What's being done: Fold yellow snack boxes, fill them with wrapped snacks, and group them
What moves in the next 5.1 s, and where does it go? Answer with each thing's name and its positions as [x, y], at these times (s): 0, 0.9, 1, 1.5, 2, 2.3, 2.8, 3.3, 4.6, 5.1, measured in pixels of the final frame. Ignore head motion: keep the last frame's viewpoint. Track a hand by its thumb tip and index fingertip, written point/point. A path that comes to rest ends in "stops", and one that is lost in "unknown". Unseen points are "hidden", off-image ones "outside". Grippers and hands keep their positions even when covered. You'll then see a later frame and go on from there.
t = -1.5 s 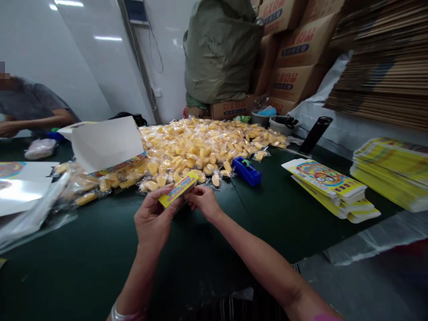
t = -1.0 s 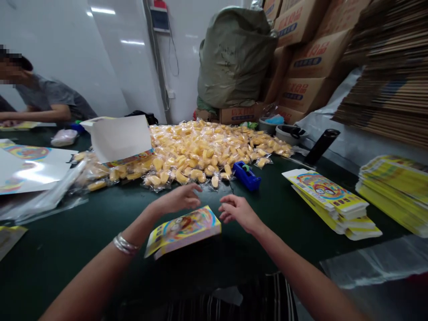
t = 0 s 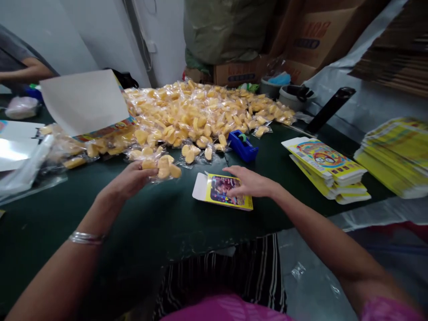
yellow snack box: [226, 192] [214, 196] [215, 196] [214, 197] [215, 198] [217, 193] [219, 193] [217, 195] [203, 269] [195, 235]
handful of wrapped yellow snacks: [163, 168] [189, 188] [188, 188] [190, 192] [195, 197] hidden hidden hidden hidden hidden
left hand: [161, 171]/[161, 169] [183, 192]/[189, 181] [186, 194]/[192, 181] [193, 195]/[200, 182] [198, 202]/[199, 198] [192, 170]/[190, 171] [188, 181]/[192, 181] [198, 182]/[193, 175] [180, 239]/[178, 227] [174, 204]/[170, 201]
right hand: [226, 198]/[222, 174] [224, 216]/[216, 186] [225, 216]/[216, 186] [224, 217]/[215, 187] [226, 217]/[215, 188] [226, 215]/[219, 185] [226, 214]/[220, 184] [226, 214]/[219, 185] [212, 230]/[212, 217] [199, 192]/[207, 187]

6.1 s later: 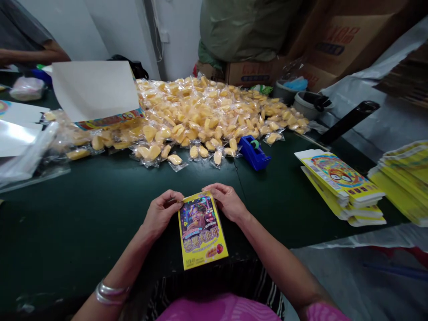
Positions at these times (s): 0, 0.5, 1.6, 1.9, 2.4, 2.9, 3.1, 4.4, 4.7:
yellow snack box: [201, 230] [208, 261] [203, 247] [205, 243] [203, 240] [199, 229] [201, 228] [205, 195] [193, 193]
piece of clear tape: hidden hidden hidden hidden hidden hidden hidden [272, 169] [226, 200]
left hand: [188, 203]/[182, 204] [195, 227]/[190, 228] [182, 236]/[186, 222] [186, 234]/[189, 221] [200, 202]/[197, 208] [196, 198]/[190, 192] [201, 196]/[195, 188] [194, 192]/[190, 183] [193, 192]/[183, 187]
right hand: [208, 190]/[206, 193] [211, 229]/[208, 221] [217, 231]/[205, 221] [217, 223]/[206, 215] [204, 206]/[205, 205] [231, 182]/[230, 185] [282, 150]/[277, 154] [266, 160]/[265, 164] [241, 186]/[240, 190]

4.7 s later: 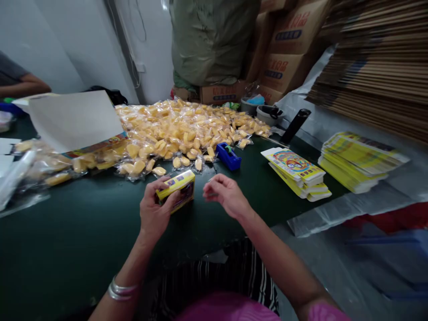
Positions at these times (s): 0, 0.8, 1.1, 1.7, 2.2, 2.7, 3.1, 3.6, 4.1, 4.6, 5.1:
yellow snack box: [177, 192] [187, 194] [193, 196] [183, 193] [178, 196] [177, 203] [138, 208] hidden hidden hidden outside
yellow snack box: [293, 163] [293, 163] [293, 163] [293, 163] [293, 163] [293, 163] [293, 163] [293, 163] [290, 157] [219, 191] [203, 202]
piece of clear tape: [203, 192] [186, 192] [188, 197] [183, 195] hidden hidden hidden hidden hidden hidden hidden
left hand: [176, 190]/[168, 188] [182, 196]/[180, 191] [185, 201]/[184, 195] [180, 200]/[176, 195] [173, 194]/[167, 187] [174, 201]/[166, 185] [141, 230]/[134, 201] unknown
right hand: [213, 178]/[215, 183] [185, 195]/[190, 202] [186, 198]/[193, 204] [181, 195]/[189, 201] [195, 202]/[202, 197] [182, 207]/[188, 199] [150, 212]/[157, 207] [281, 169]/[296, 162] [293, 164]/[294, 165] [225, 192]/[228, 178] [198, 194]/[197, 191]

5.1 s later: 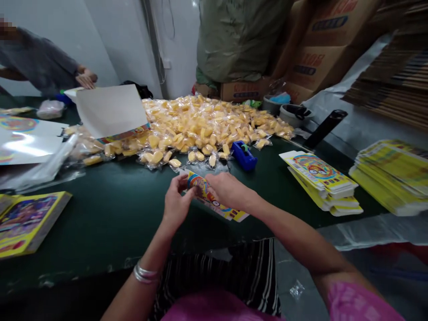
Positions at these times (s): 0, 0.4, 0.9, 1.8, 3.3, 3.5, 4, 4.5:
yellow snack box: [213, 196] [208, 197] [202, 196] [201, 211] [201, 219] stops
left hand: [197, 186]/[191, 175] [190, 184]/[192, 187] [182, 176]/[179, 174] [187, 185]/[183, 188] [192, 198]/[190, 203] [194, 200]/[190, 209] [200, 199]/[195, 206] [193, 208]/[193, 205]
right hand: [209, 188]/[208, 185] [197, 184]/[200, 188] [204, 184]/[205, 185] [204, 188]/[205, 180] [210, 201]/[213, 201] [213, 201]/[214, 207] [211, 198]/[214, 202] [215, 205]/[212, 206]

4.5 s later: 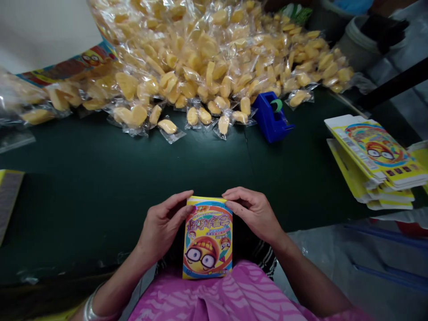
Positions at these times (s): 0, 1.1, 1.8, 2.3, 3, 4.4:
yellow snack box: [208, 237] [210, 218] [210, 215] [183, 176] [224, 199] [207, 172]
piece of clear tape: hidden hidden [282, 128] [281, 145] [233, 205] hidden
left hand: [194, 206]/[194, 195] [197, 185]/[195, 179] [197, 183]/[195, 178] [160, 175]/[163, 158] [208, 206]/[224, 212] [201, 118]/[200, 115]
right hand: [226, 203]/[222, 204] [284, 106]/[286, 118] [280, 127]/[277, 131] [276, 133]/[282, 145] [240, 214]/[239, 211] [236, 168]/[238, 158]

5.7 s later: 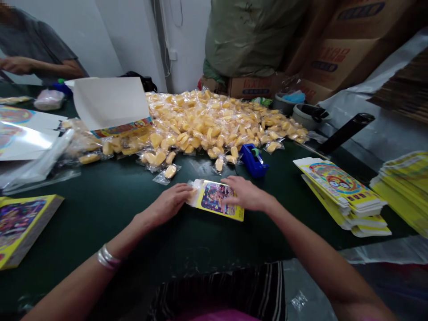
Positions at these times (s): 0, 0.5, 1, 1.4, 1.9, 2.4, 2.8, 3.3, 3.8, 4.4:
yellow snack box: [219, 199] [214, 202] [214, 202] [214, 201] [215, 200] [215, 199] [209, 189] [217, 286] outside outside
wrapped yellow snack: [170, 171] [170, 171] [172, 168] [186, 178] [191, 200] hidden hidden hidden hidden hidden
left hand: [186, 196]/[192, 200] [193, 195]/[192, 188] [176, 169]/[172, 158] [178, 184]/[181, 186] [189, 197]/[190, 188] [204, 190]/[208, 177] [185, 183]/[172, 171] [200, 251]/[200, 227] [201, 306]/[197, 290] [195, 279]/[192, 262]
right hand: [220, 204]/[218, 184] [222, 224]/[219, 191] [221, 224]/[216, 192] [222, 224]/[219, 191] [223, 223]/[220, 190] [218, 218]/[218, 186] [201, 212]/[217, 180] [218, 254]/[214, 220] [227, 309]/[230, 290] [233, 273]/[231, 261]

